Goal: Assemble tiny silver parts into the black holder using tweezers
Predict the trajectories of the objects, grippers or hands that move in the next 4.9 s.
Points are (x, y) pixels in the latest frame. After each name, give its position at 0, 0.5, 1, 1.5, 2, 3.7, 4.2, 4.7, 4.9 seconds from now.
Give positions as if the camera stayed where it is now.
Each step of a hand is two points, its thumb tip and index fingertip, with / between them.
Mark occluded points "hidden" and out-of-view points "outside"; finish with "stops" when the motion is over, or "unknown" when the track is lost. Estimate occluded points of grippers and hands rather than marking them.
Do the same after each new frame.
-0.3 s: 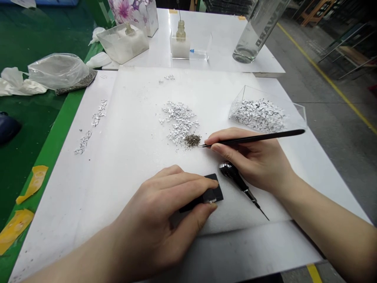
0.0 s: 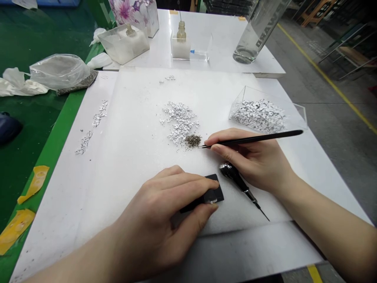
black tweezers: (253, 139) (256, 137) (291, 165) (293, 167) (278, 157) (296, 142) (292, 143) (296, 150) (297, 146)
tiny silver part: (213, 201) (213, 200) (214, 201) (213, 201) (212, 201) hidden hidden (204, 196) (205, 197)
left hand: (209, 205)/(223, 197) (211, 205)/(225, 196) (208, 203)/(230, 202) (209, 204)/(229, 205) (207, 204)/(227, 200) unknown
right hand: (213, 147)/(206, 145) (214, 146)/(208, 144) (246, 205)/(234, 207) (242, 205)/(231, 206) (245, 191)/(235, 193) (274, 181)/(262, 179) (277, 173)/(266, 174) (276, 181)/(264, 183) (275, 181)/(266, 183)

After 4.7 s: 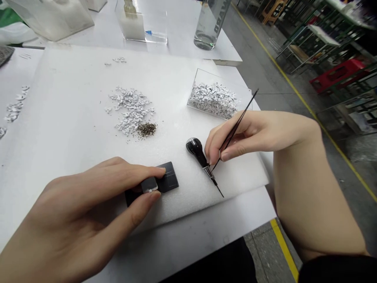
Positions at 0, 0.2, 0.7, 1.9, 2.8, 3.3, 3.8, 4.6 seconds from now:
black tweezers: (234, 130) (234, 126) (248, 132) (260, 145) (259, 157) hidden hidden (259, 140)
black holder with flat base: (152, 184) (152, 185) (151, 185) (151, 187) (150, 187) (148, 190) stops
tiny silver part: (152, 189) (152, 190) (154, 190) (157, 189) stops
left hand: (146, 189)/(164, 176) (149, 195)/(168, 179) (149, 193)/(168, 181) (151, 196)/(169, 182) (155, 195)/(169, 183) (153, 194)/(169, 184) (155, 196)/(170, 186) (157, 196)/(168, 186)
right hand: (220, 162)/(212, 166) (219, 162)/(212, 165) (219, 170)/(208, 170) (224, 172)/(210, 167) (222, 174)/(211, 172) unknown

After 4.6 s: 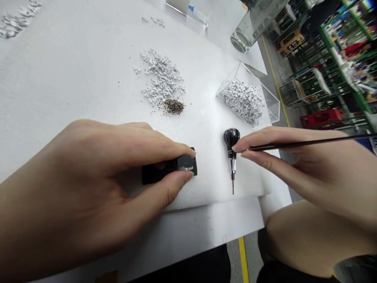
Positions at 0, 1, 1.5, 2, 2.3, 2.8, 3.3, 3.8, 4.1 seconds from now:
black tweezers: (303, 143) (338, 121) (318, 122) (287, 137) (288, 142) (277, 143) (263, 133) (257, 134) (257, 135)
black holder with flat base: (173, 165) (173, 164) (171, 165) (167, 171) stops
tiny silver part: (187, 168) (185, 167) (185, 169) (184, 172) stops
left hand: (185, 174)/(197, 166) (178, 174)/(196, 166) (180, 173)/(191, 178) (179, 171)/(182, 185) (180, 174)/(175, 193) (179, 176)/(176, 192) (180, 177)/(192, 181) (181, 178)/(200, 183) (180, 177)/(202, 178)
right hand: (248, 155)/(236, 152) (270, 145)/(269, 136) (265, 144)/(272, 130) (223, 183)/(213, 175) (219, 188)/(212, 180) (217, 187)/(207, 178) (218, 171)/(203, 164) (218, 175)/(203, 167) (220, 177)/(204, 162)

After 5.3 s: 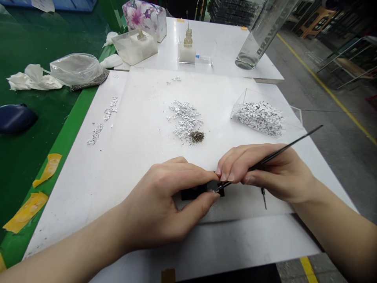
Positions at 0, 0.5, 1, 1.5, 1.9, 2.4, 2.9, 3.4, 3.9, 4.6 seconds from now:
black tweezers: (267, 158) (269, 159) (268, 159) (270, 159) (270, 160) (268, 158) (269, 159) (293, 178) (291, 167) (252, 146)
left hand: (211, 195)/(224, 187) (213, 196)/(228, 191) (213, 194)/(228, 193) (213, 194)/(227, 190) (213, 194)/(228, 191) (214, 194)/(226, 193) (212, 195)/(230, 192) (213, 193)/(225, 190) (212, 194)/(228, 193) (212, 192)/(225, 190)
right hand: (241, 182)/(230, 183) (242, 185)/(230, 185) (242, 185)/(231, 184) (241, 183)/(230, 183) (241, 184)/(230, 184) (240, 181)/(228, 180) (241, 183)/(230, 184) (245, 199)/(232, 200) (240, 189)/(232, 192) (213, 147)/(206, 141)

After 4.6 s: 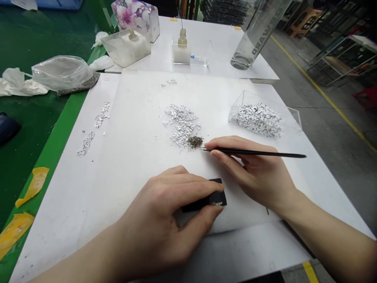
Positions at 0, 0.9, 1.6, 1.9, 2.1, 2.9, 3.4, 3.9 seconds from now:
black tweezers: (254, 153) (255, 152) (299, 153) (312, 186) (316, 191) (313, 193) (308, 191) (323, 199)
left hand: (215, 205)/(229, 202) (216, 204)/(228, 204) (217, 202)/(235, 198) (215, 204)/(238, 199) (216, 203)/(238, 202) (214, 201)/(234, 202) (214, 201)/(235, 202) (213, 200)/(232, 200)
right hand: (214, 153)/(206, 148) (213, 154)/(205, 148) (247, 168)/(236, 165) (251, 210)/(238, 208) (248, 215)/(236, 212) (249, 218)/(235, 210) (247, 214)/(235, 210) (248, 216)/(235, 213)

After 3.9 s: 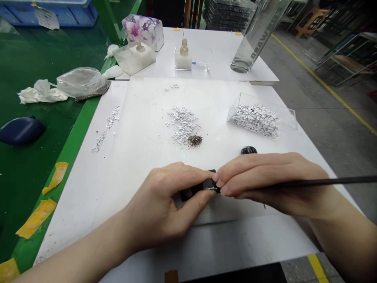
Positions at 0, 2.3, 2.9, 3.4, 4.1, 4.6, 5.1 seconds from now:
black tweezers: (297, 184) (231, 169) stops
black holder with flat base: (201, 187) (225, 261) (226, 259) (238, 269) (209, 192) (213, 187) (212, 191)
black bulb-handled punch tool: (249, 151) hidden hidden hidden (266, 171) stops
tiny silver part: (211, 189) hidden hidden outside (225, 196) hidden hidden
left hand: (207, 191)/(224, 190) (235, 273)/outside (237, 272)/(252, 275) (251, 282)/(268, 268) (214, 198)/(224, 193) (215, 195)/(224, 182) unknown

